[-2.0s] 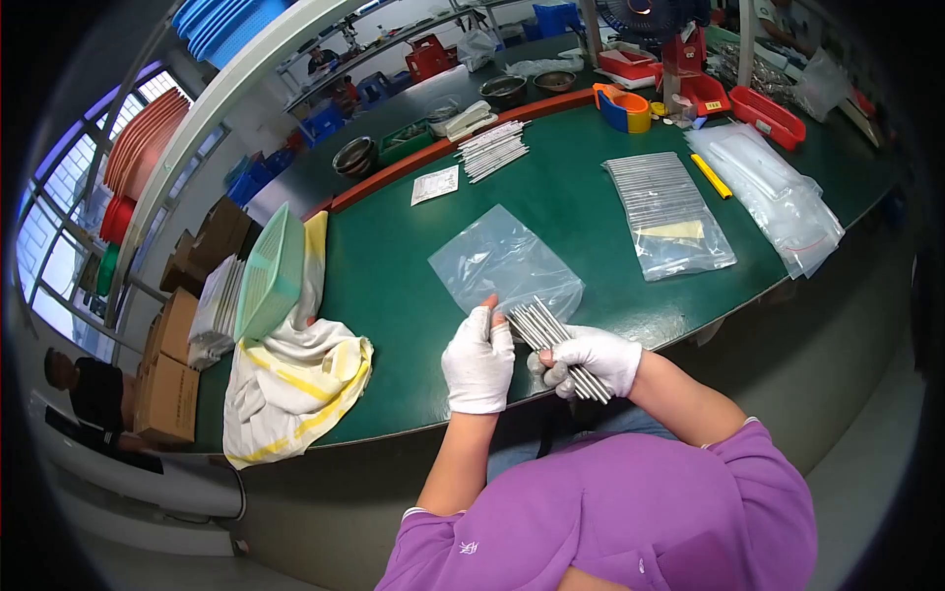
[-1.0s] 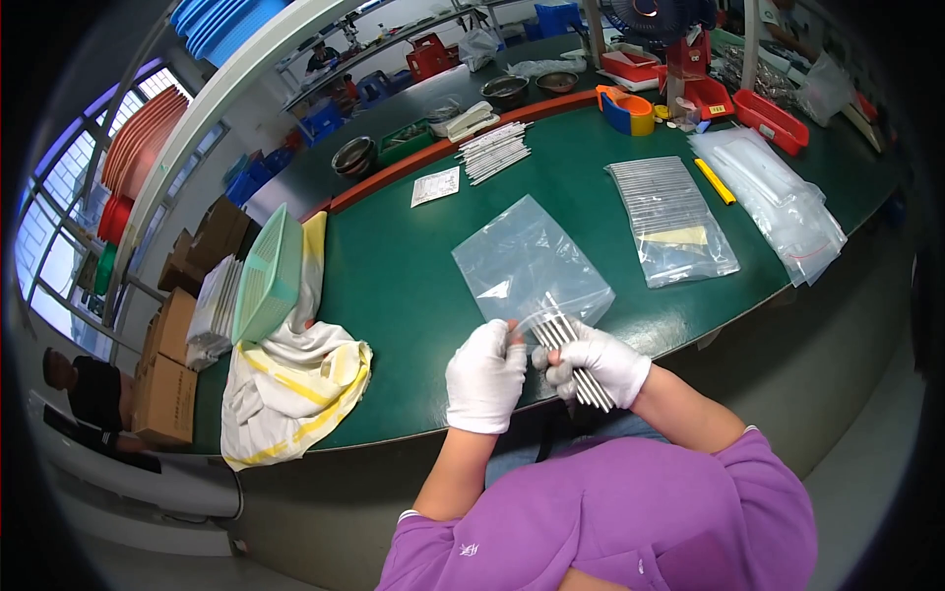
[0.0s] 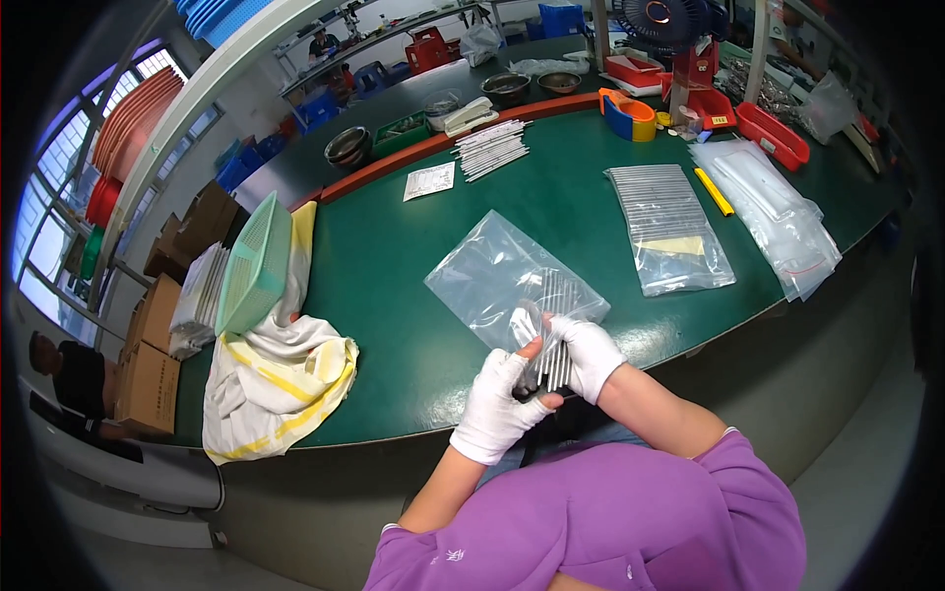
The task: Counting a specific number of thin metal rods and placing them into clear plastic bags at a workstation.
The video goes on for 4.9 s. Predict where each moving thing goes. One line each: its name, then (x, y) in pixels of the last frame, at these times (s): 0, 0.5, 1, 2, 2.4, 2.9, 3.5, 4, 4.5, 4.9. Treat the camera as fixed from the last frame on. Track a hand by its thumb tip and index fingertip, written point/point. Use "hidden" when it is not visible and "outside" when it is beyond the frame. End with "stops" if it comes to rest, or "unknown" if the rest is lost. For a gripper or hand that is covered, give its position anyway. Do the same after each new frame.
clear plastic zip bag: (511, 284) (512, 286) (522, 284) (535, 278) (536, 277) (533, 271) (519, 273) (452, 193) (350, 210) (389, 280)
bundle of thin metal rods: (554, 329) (549, 322) (550, 315) (532, 292) (533, 286) (511, 253) (491, 241) (484, 244) (363, 230) (366, 249)
left hand: (555, 389)/(535, 339) (547, 374)/(532, 345) (529, 367)/(529, 340) (512, 346)/(514, 338) (522, 350)/(522, 332) (532, 358)/(533, 331) (513, 344)/(513, 315) (372, 257)/(388, 261) (440, 250)/(447, 264) (437, 250)/(446, 241)
right hand: (544, 314)/(526, 309) (544, 315)/(523, 315) (547, 305)/(528, 299) (564, 374)/(556, 321) (552, 358)/(542, 349) (533, 339)/(533, 323) (570, 347)/(547, 313) (428, 140)/(421, 137) (358, 191)/(358, 189) (461, 193)/(448, 180)

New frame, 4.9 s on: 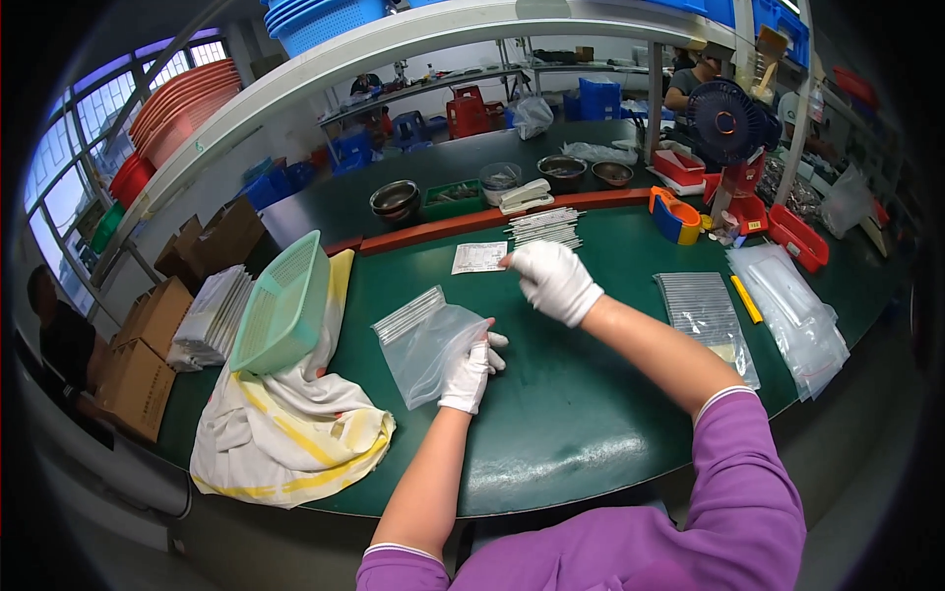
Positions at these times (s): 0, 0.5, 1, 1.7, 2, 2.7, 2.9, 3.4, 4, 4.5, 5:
bunch of thin metal rods: hidden (544, 250) (543, 336) (569, 390) (575, 370) (578, 370) stops
thin metal rod: hidden hidden hidden hidden hidden (563, 346) (565, 347) (633, 300) (577, 322) (577, 337) (573, 343)
left hand: (487, 332)/(491, 322) (489, 337)/(486, 328) (524, 366)/(494, 320) (556, 411)/(538, 371) (557, 358)/(541, 337) (581, 398)/(557, 344) (582, 398)/(562, 348) (578, 399)/(563, 352) (585, 409)/(572, 360) (584, 396)/(558, 346) (586, 402)/(559, 347)
right hand: (521, 280)/(510, 265) (529, 241)/(538, 239) (526, 329)/(533, 323) (582, 405)/(589, 356) (600, 301)/(573, 300) (600, 340)/(599, 337) (598, 346)/(603, 342) (663, 259)/(660, 266) (602, 334)/(597, 323) (615, 326)/(610, 323) (608, 331)/(605, 324)

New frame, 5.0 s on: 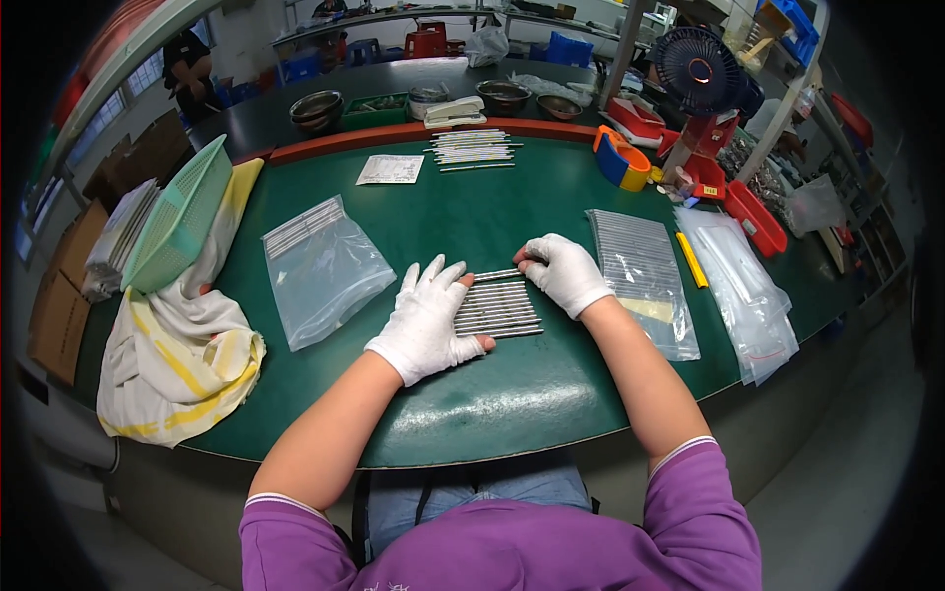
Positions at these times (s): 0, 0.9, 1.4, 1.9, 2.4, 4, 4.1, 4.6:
thin metal rod: (484, 273) (486, 272) (547, 219) (485, 269) (528, 236) hidden hidden hidden
right hand: (527, 265)/(525, 258) (521, 271)/(525, 267) (545, 184)/(541, 177) (517, 260)/(514, 254) (554, 261)/(551, 240) (540, 297)/(534, 291) (530, 297)/(525, 289) (530, 289)/(522, 280)

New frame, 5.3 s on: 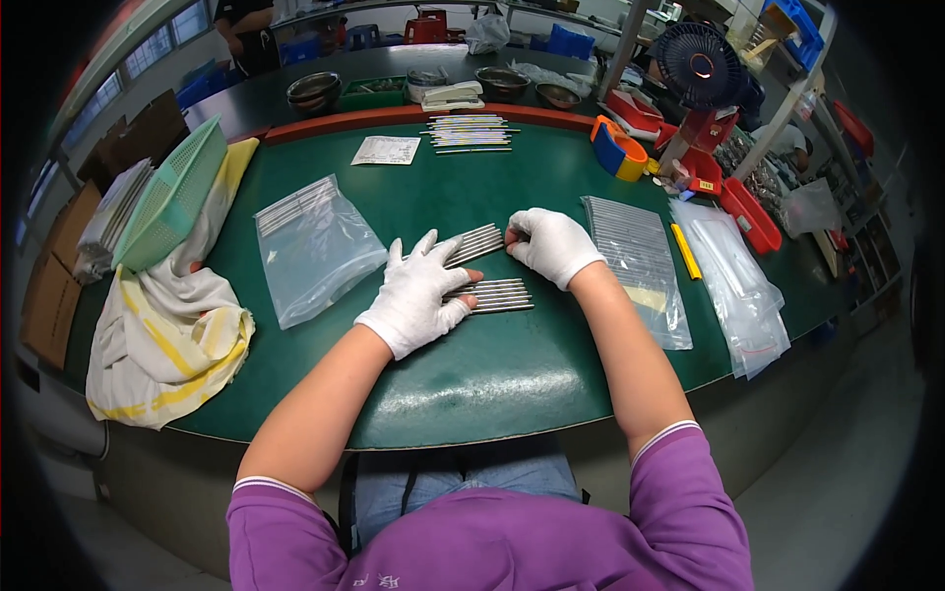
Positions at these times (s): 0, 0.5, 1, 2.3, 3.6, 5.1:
bunch of thin metal rods: (481, 275) (480, 276) (477, 273) (468, 251) (447, 243) (445, 258)
right hand: (513, 251)/(514, 244) (523, 287)/(512, 269) (515, 281)/(506, 265) (555, 264)/(551, 249) (475, 264)/(474, 245) (448, 267)/(465, 221)

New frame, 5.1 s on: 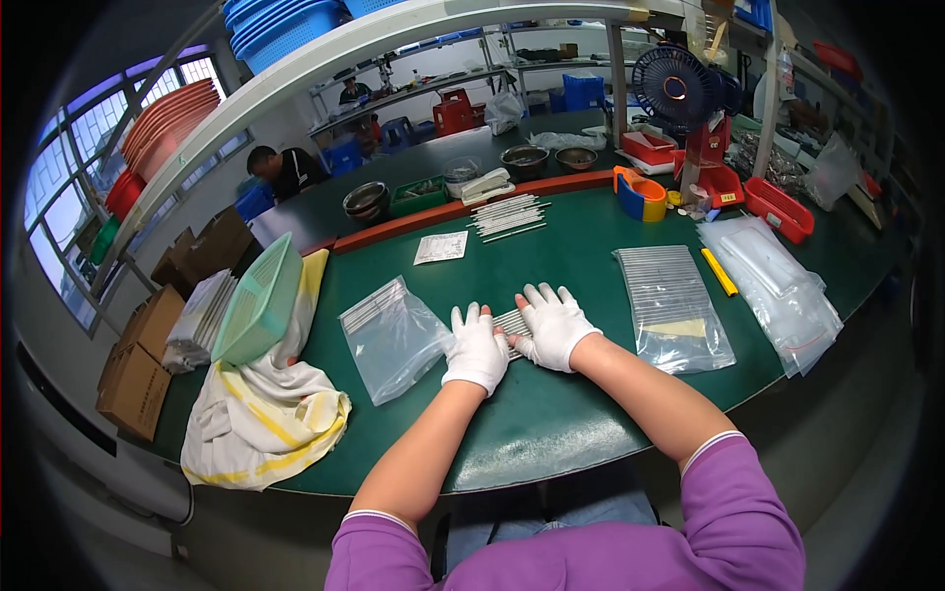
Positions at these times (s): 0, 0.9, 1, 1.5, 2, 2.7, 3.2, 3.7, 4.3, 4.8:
bunch of thin metal rods: (511, 331) (533, 336) (538, 338) (545, 339) stops
small bunch of thin metal rods: hidden hidden hidden (508, 230) (497, 292) (513, 298) (512, 301) stops
thin metal rod: hidden hidden hidden hidden hidden hidden hidden (516, 246) (503, 261) (458, 287)
left hand: (497, 331)/(484, 312) (532, 336)/(510, 317) (534, 336)/(514, 320) (535, 340)/(518, 316) (531, 336)/(520, 330) (523, 336)/(492, 315) (523, 335)/(496, 316) unknown
right hand: (513, 339)/(523, 296) (537, 267)/(527, 248) (538, 256)/(524, 238) (520, 238)/(519, 225) (515, 300)/(512, 281) (549, 279)/(534, 275) (543, 290)/(542, 285) (569, 246)/(570, 246) (551, 242)/(549, 235) (484, 292)/(477, 284)

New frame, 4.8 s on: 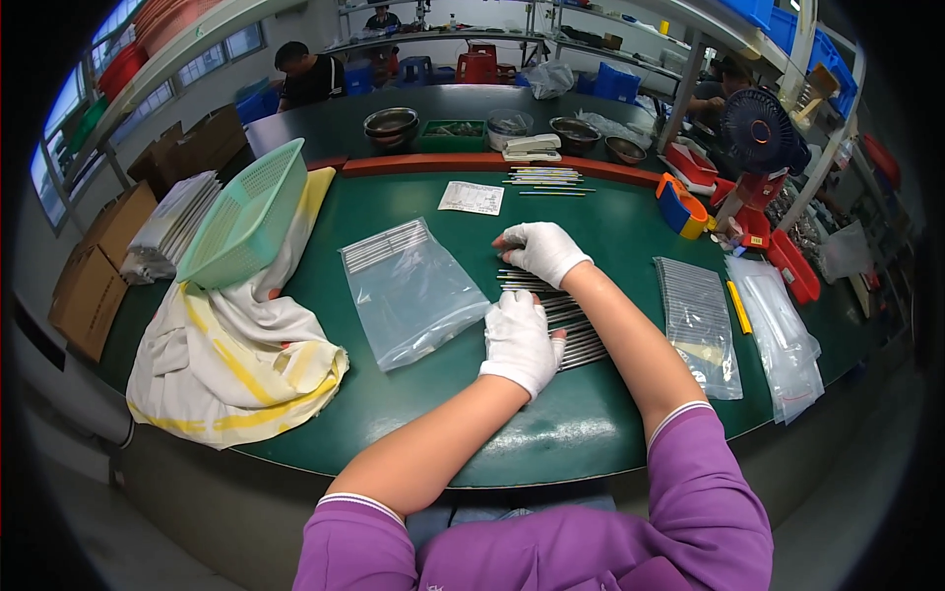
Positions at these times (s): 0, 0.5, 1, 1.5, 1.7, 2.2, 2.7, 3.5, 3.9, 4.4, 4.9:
thin metal rod: (520, 254) (553, 255) (553, 255) (553, 255) (553, 255) (550, 255) (562, 231) (572, 236) (534, 272) (525, 260) (522, 261)
pair of thin metal rods: hidden hidden (568, 199) (567, 227) (542, 236) (535, 251) (555, 230) (569, 234) (531, 270) (524, 254) (522, 254)
right hand: (508, 258)/(501, 247) (530, 267)/(525, 262) (571, 186)/(568, 182) (583, 206)/(584, 209) (569, 231)/(570, 228) (555, 258)/(551, 245) (569, 245)/(567, 230) (583, 245)/(587, 237) (540, 282)/(542, 267) (534, 269)/(530, 249) (536, 276)/(520, 253)

